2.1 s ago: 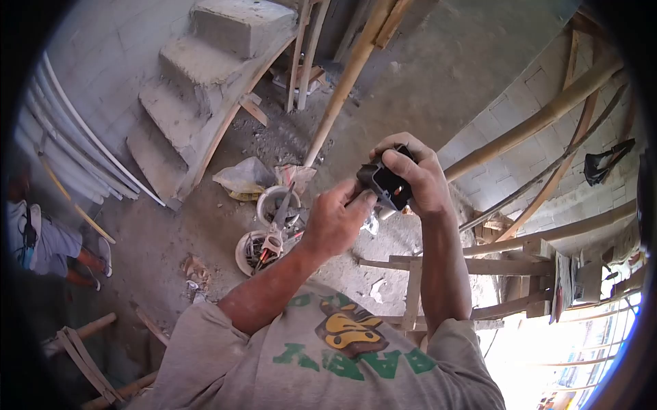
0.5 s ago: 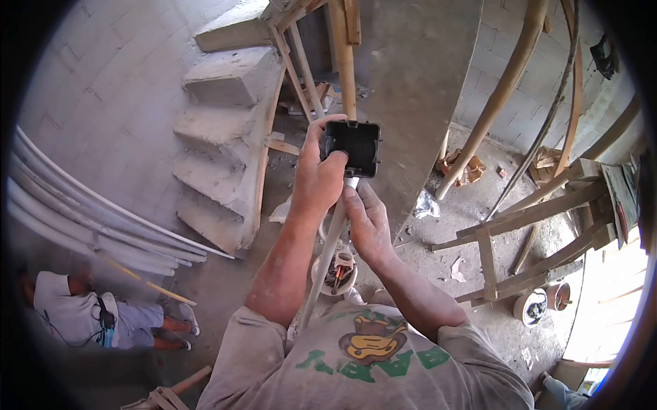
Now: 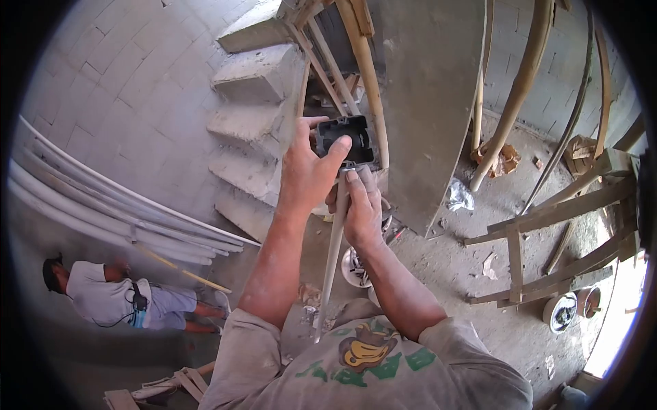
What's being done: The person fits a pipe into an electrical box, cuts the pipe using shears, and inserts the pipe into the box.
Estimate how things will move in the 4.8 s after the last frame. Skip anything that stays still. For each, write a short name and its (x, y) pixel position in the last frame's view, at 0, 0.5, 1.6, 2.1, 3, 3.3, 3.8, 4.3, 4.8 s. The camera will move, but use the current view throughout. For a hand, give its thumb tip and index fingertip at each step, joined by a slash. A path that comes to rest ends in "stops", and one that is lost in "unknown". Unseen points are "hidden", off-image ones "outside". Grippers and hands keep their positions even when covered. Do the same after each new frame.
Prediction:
black plastic electrical box: (344, 142) (297, 142) (256, 138) (269, 134) (237, 139) (237, 147) (229, 149) (227, 143) (217, 149)
white PVC pipe: (332, 254) (296, 249) (264, 241) (273, 238) (254, 244) (257, 246) (251, 249) (249, 245) (238, 244)
left hand: (346, 141)/(324, 123) (275, 103)/(279, 119) (224, 108)/(265, 108) (246, 107)/(280, 108) (209, 127)/(243, 119) (211, 136)/(246, 125) (202, 133)/(234, 124) (198, 132)/(233, 124) (186, 129)/(218, 130)
right hand: (353, 172)/(339, 180) (303, 172)/(285, 178) (262, 164)/(251, 172) (273, 160)/(261, 175) (250, 180)/(242, 191) (247, 177)/(246, 184) (239, 176)/(235, 189) (237, 176)/(233, 188) (225, 182)/(227, 189)

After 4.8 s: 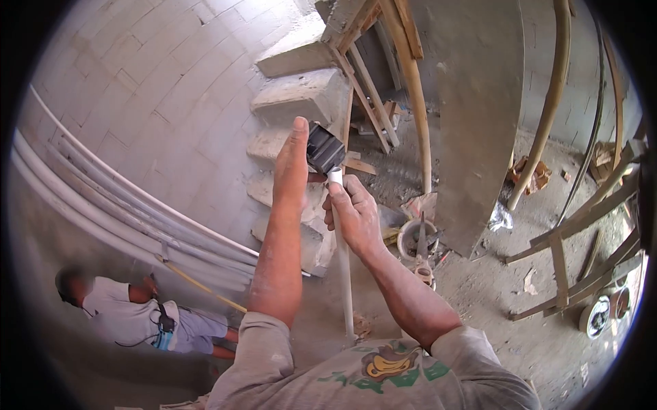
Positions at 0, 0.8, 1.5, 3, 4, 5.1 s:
black plastic electrical box: (324, 149) (299, 153) (280, 155) (289, 163) (287, 165) (419, 265)
white PVC pipe: (344, 256) (315, 271) (304, 276) (307, 273) (305, 276) (462, 257)
left hand: (298, 119)/(319, 130) (306, 129)/(289, 120) (260, 125)/(272, 143) (252, 139)/(289, 136) (248, 144)/(290, 126) (427, 247)/(434, 248)
right hand: (333, 185)/(330, 195) (302, 193)/(304, 199) (292, 198)/(290, 206) (305, 189)/(293, 183) (300, 194)/(293, 184) (514, 161)/(489, 163)

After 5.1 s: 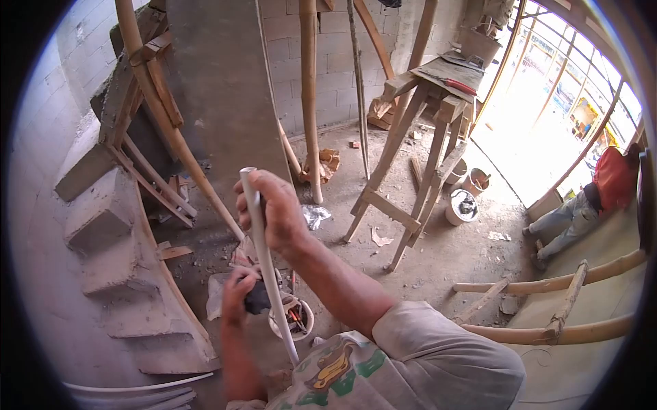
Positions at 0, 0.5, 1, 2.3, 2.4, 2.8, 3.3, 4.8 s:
black plastic electrical box: (256, 296) (343, 207) (368, 175) (357, 175) (354, 182) (356, 211) (352, 230) hidden
white PVC pipe: (266, 266) (364, 197) (388, 162) (372, 157) (369, 161) (364, 194) (359, 206) (356, 227)
red-handled shears: (452, 84) (452, 84) (452, 84) (476, 68) (450, 116) (410, 146) (403, 146) (364, 178)
left hand: (249, 279)/(256, 277) (365, 212)/(354, 204) (387, 183)/(371, 179) (381, 170)/(364, 176) (377, 177)/(359, 181) (373, 206)/(356, 208) (368, 225)/(352, 227) (359, 248)/(345, 252)
right hand: (256, 173)/(241, 187) (384, 128)/(364, 133) (397, 113)/(383, 117) (474, 75)/(466, 85) (437, 120)/(437, 123) (409, 151)/(405, 154) (413, 155)/(399, 157) (379, 192)/(373, 189)

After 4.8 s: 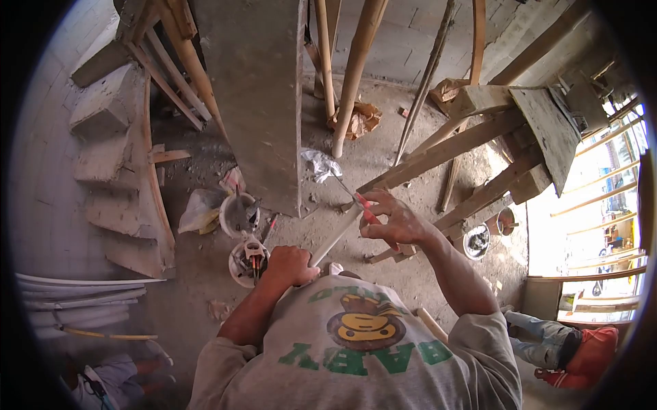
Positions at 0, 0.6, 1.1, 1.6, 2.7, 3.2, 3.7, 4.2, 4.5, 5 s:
red-handled shears: (360, 203) (355, 201) (353, 210) (343, 207) (395, 237) (354, 208) (346, 212) (344, 211) (344, 211) (341, 204)
right hand: (366, 235)/(364, 223) (362, 229)/(361, 215) (360, 234)/(353, 216) (359, 241)/(358, 236) (389, 265)/(374, 264) (372, 230)/(359, 219) (364, 241)/(353, 230) (356, 232)/(354, 217) (354, 224)/(352, 198) (353, 219)/(346, 202)

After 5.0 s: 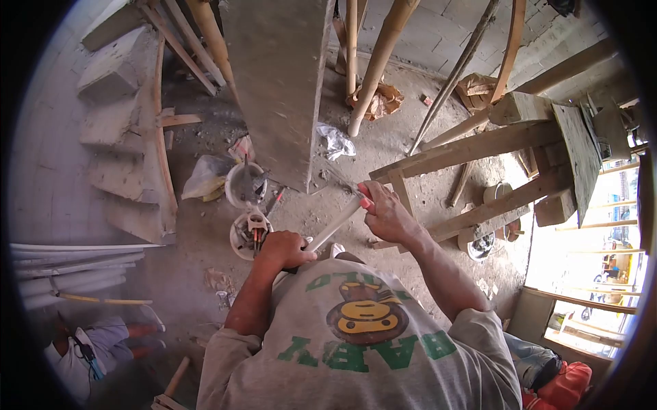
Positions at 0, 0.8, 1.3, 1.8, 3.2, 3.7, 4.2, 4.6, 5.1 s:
black plastic electrical box: hidden hidden hidden hidden (290, 259) (302, 250) (293, 248) (316, 228) (311, 222)
white PVC pipe: (326, 234) (326, 232) (325, 231) (320, 233) (314, 249) (314, 250) (322, 233) (327, 236) (335, 220)
red-handled shears: (356, 192) (354, 192) (352, 192) (346, 190) (341, 205) (343, 205) (580, 158) (588, 151) (592, 160)
left hand: (313, 259)/(301, 251) (313, 258)/(300, 249) (313, 256)/(301, 248) (311, 256)/(298, 249) (323, 268)/(302, 249) (327, 254)/(309, 234) (330, 250)/(310, 232) (342, 245)/(325, 221) (340, 232)/(327, 213)
right hand: (367, 210)/(362, 190) (365, 204)/(359, 187) (362, 201)/(357, 189) (350, 195)/(356, 190) (348, 218)/(356, 201) (382, 189)/(378, 173) (564, 159)/(573, 166) (595, 161)/(604, 158) (390, 163)/(363, 155)

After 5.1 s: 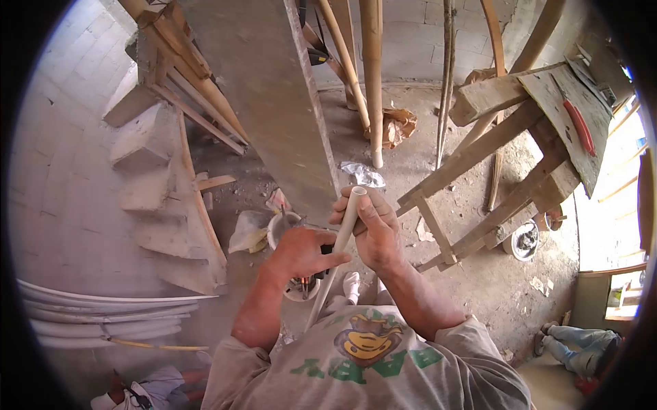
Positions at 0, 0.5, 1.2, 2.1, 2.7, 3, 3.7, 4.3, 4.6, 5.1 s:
black plastic electrical box: (322, 256) (240, 163) (242, 167) (220, 191) (213, 197) (210, 203) (211, 194) (114, 150) (113, 147) (162, 164)
white PVC pipe: (337, 251) (291, 253) (279, 261) (265, 273) (261, 270) (249, 280) (253, 282) (204, 189) (421, 118) (533, 163)
left hand: (347, 261)/(337, 247) (192, 143)/(221, 133) (198, 146)/(227, 137) (180, 186)/(220, 172) (192, 214)/(196, 166) (177, 189)/(208, 187) (184, 181)/(210, 183) (84, 150)/(112, 132) (84, 147)/(108, 135) (136, 163)/(156, 154)
right hand: (367, 195)/(345, 194) (300, 176)/(286, 183) (274, 181)/(268, 189) (255, 193)/(249, 202) (251, 187)/(246, 196) (237, 193)/(231, 200) (238, 196)/(238, 201) unknown

